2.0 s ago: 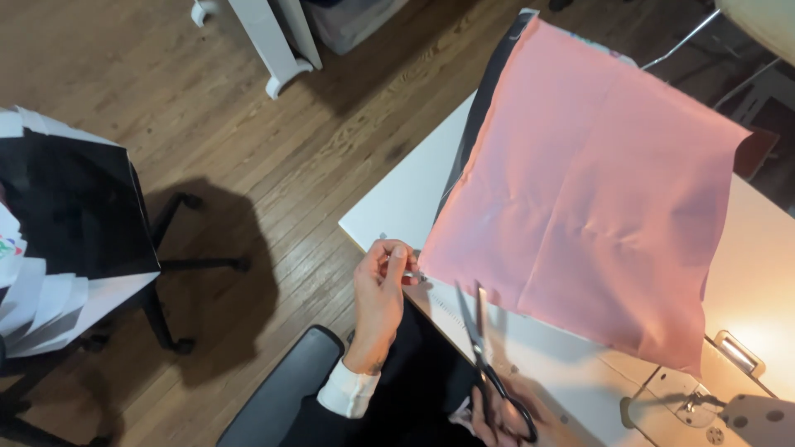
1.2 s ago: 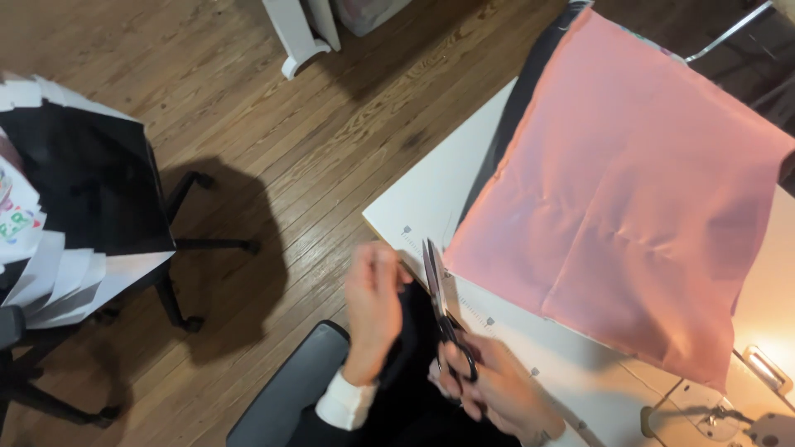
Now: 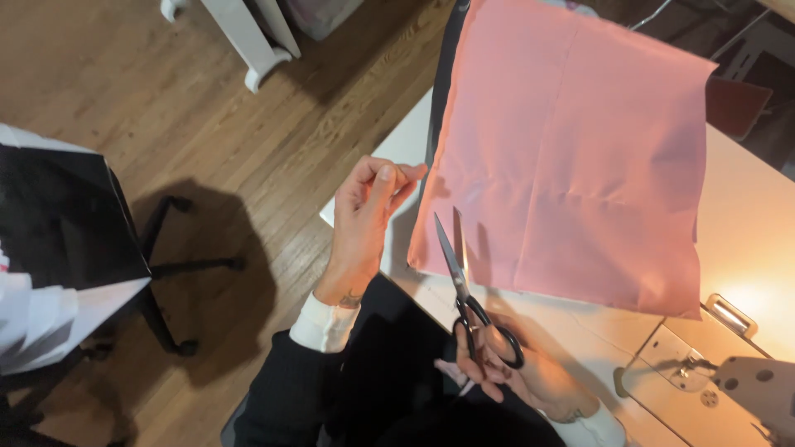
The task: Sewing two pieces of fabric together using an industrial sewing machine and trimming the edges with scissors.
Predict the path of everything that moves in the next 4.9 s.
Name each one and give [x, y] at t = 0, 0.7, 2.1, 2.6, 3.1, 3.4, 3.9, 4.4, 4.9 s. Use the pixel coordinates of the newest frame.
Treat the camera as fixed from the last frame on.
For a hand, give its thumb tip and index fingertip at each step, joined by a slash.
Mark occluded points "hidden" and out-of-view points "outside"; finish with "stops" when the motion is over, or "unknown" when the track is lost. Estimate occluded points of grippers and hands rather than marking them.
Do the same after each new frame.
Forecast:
pink sewn fabric panel: [565, 161] [565, 161] [533, 151] [551, 164] [553, 192] [553, 192] [553, 192] [615, 162] [569, 118]
black-handled scissors: [463, 296] [449, 217] [515, 330] [533, 318] [552, 320] [542, 356] [545, 349] [652, 380] [656, 395]
small pink fabric scrap: [450, 370] [438, 282] [507, 373] [522, 368] [535, 396] [521, 431] [524, 415] [600, 421] [610, 436]
left hand: [389, 166]/[401, 178] [340, 154]/[350, 165] [425, 246]/[410, 242] [379, 233]/[385, 239] [377, 227]/[375, 232] [351, 220]/[355, 226] [383, 257]/[379, 257] [505, 302]/[524, 277] [413, 191]/[415, 178]
right hand: [497, 329]/[462, 341] [467, 233]/[452, 263] [529, 378]/[526, 377] [553, 363]/[538, 362] [597, 369]/[558, 363] [574, 372]/[538, 354] [574, 391]/[546, 384] [688, 441]/[630, 433] outside/[636, 416]

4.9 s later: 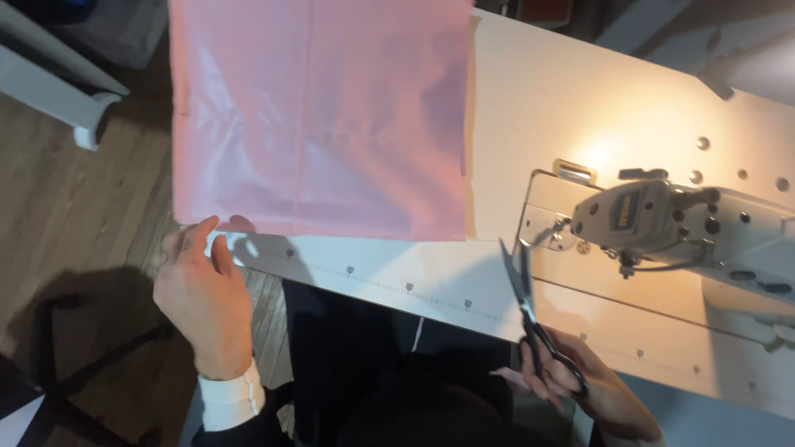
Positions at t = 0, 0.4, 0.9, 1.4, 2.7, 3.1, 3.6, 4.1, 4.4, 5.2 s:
pink sewn fabric panel: [323, 112] [299, 130] [305, 154] [298, 172] [305, 173] [323, 135] [375, 162] [375, 162] [398, 162] [406, 163]
black-handled scissors: [530, 320] [519, 341] [520, 355] [491, 321] hidden hidden [517, 316] [558, 350] stops
small pink fabric scrap: [507, 376] [500, 393] [493, 386] [483, 378] hidden hidden [492, 365] [540, 384] [525, 381] [531, 381]
left hand: [227, 238]/[222, 224] [407, 259]/[423, 266] [335, 286]/[338, 296] [305, 355]/[315, 355] [41, 418]/[21, 416] [173, 210]/[174, 228] [390, 340]/[392, 344] [415, 304]/[408, 287] [521, 316]/[547, 294] [533, 314]/[546, 301]
right hand: [558, 365]/[526, 343] [543, 379]/[520, 372] [492, 391]/[473, 362] [524, 359]/[497, 348] unknown

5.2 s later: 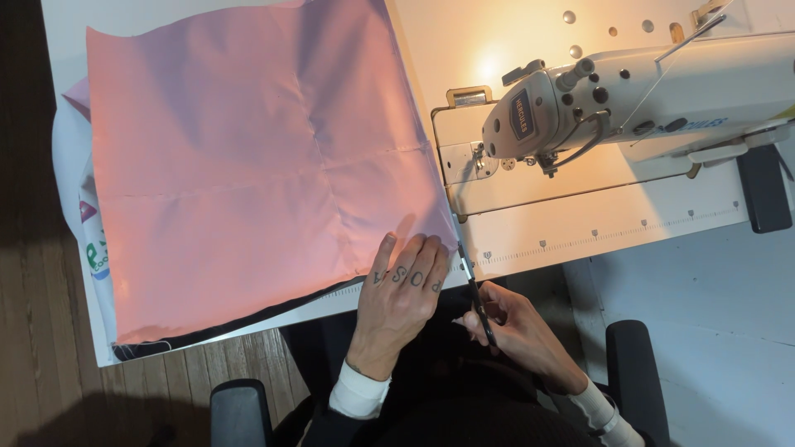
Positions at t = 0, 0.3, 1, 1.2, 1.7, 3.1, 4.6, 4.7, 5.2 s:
pink sewn fabric panel: [267, 168] [263, 169] [268, 177] [274, 181] [286, 178] [302, 193] stops
black-handled scissors: [471, 279] [472, 277] [475, 276] [477, 276] [473, 274] [476, 262] [480, 271] [483, 273] [480, 267]
left hand: [434, 266]/[439, 249] [434, 268]/[439, 249] [440, 278]/[444, 257] [439, 279]/[445, 261] [441, 281]/[454, 265] [443, 301]/[452, 291] stops
right hand: [464, 316]/[479, 323] [464, 317]/[479, 326] [466, 314]/[468, 314] [465, 309]/[470, 312] [460, 307]/[476, 316] [464, 286]/[478, 294] [468, 306]/[478, 312] [472, 311]/[483, 315] [472, 309]/[487, 319]

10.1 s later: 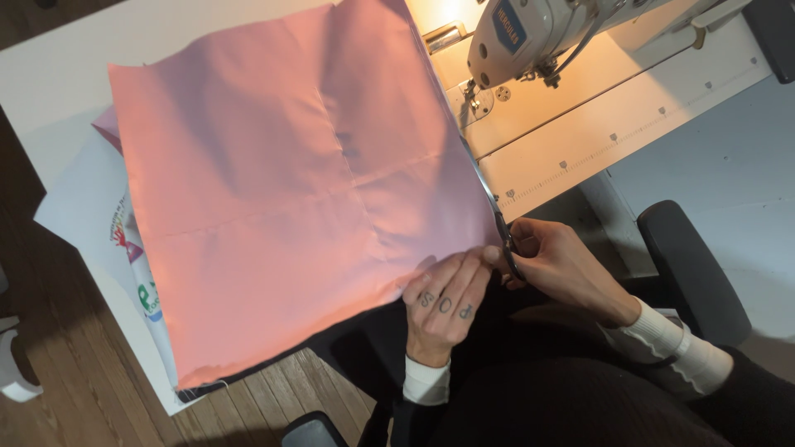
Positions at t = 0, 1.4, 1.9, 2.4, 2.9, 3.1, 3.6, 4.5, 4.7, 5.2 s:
pink sewn fabric panel: [298, 196] [286, 194] [278, 191] [266, 187] [266, 185] [264, 184] [257, 181] [222, 187] [220, 183] [220, 174]
black-handled scissors: [498, 214] [488, 197] [484, 194] [481, 180] [477, 172] [473, 167] [470, 149] [452, 134] [449, 124] [444, 110]
right hand: [492, 250]/[504, 262] [489, 231]/[500, 238] [493, 232]/[498, 234] [475, 213]/[494, 224] [470, 206]/[491, 219] [466, 202]/[486, 216] [462, 183]/[485, 202] [446, 163]/[460, 182] [442, 152]/[457, 171] [434, 139]/[450, 158]

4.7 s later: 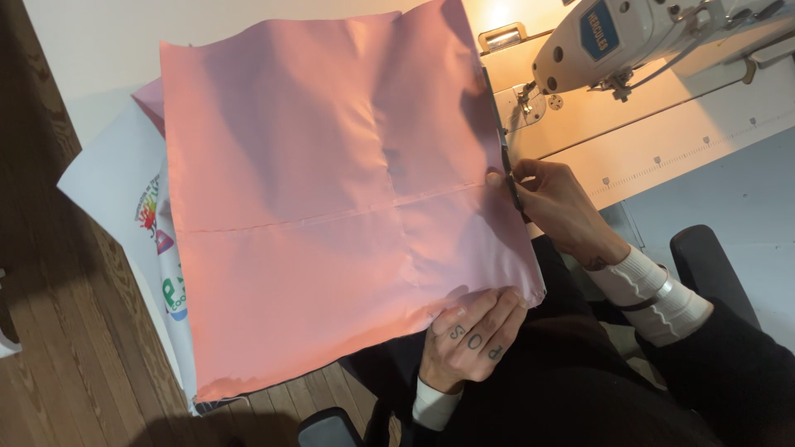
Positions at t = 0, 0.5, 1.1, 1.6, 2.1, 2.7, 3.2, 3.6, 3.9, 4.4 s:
pink sewn fabric panel: [344, 207] [343, 196] [336, 194] [353, 198] [473, 212] [554, 286] stops
black-handled scissors: [506, 149] [503, 134] [498, 116] [508, 88] [715, 268] [726, 247] [624, 219] [671, 258] [693, 263] [583, 76]
small pink fabric scrap: hidden hidden hidden hidden [700, 330] [686, 292] [666, 279] [652, 270] hidden hidden
left hand: [510, 313]/[519, 301] [508, 316]/[518, 301] [513, 318]/[517, 301] [514, 330]/[521, 305] [505, 293]/[501, 275] [500, 301]/[506, 270] outside [509, 223]/[495, 187] [507, 273]/[509, 246] [523, 264]/[511, 229]
right hand: [494, 176]/[501, 196] [489, 162]/[497, 182] [483, 146]/[494, 167] [493, 128]/[505, 150] [794, 336]/[708, 296] [775, 288]/[703, 251] [630, 224]/[620, 211] [700, 280]/[677, 263] [711, 296]/[704, 278] [593, 100]/[615, 99]

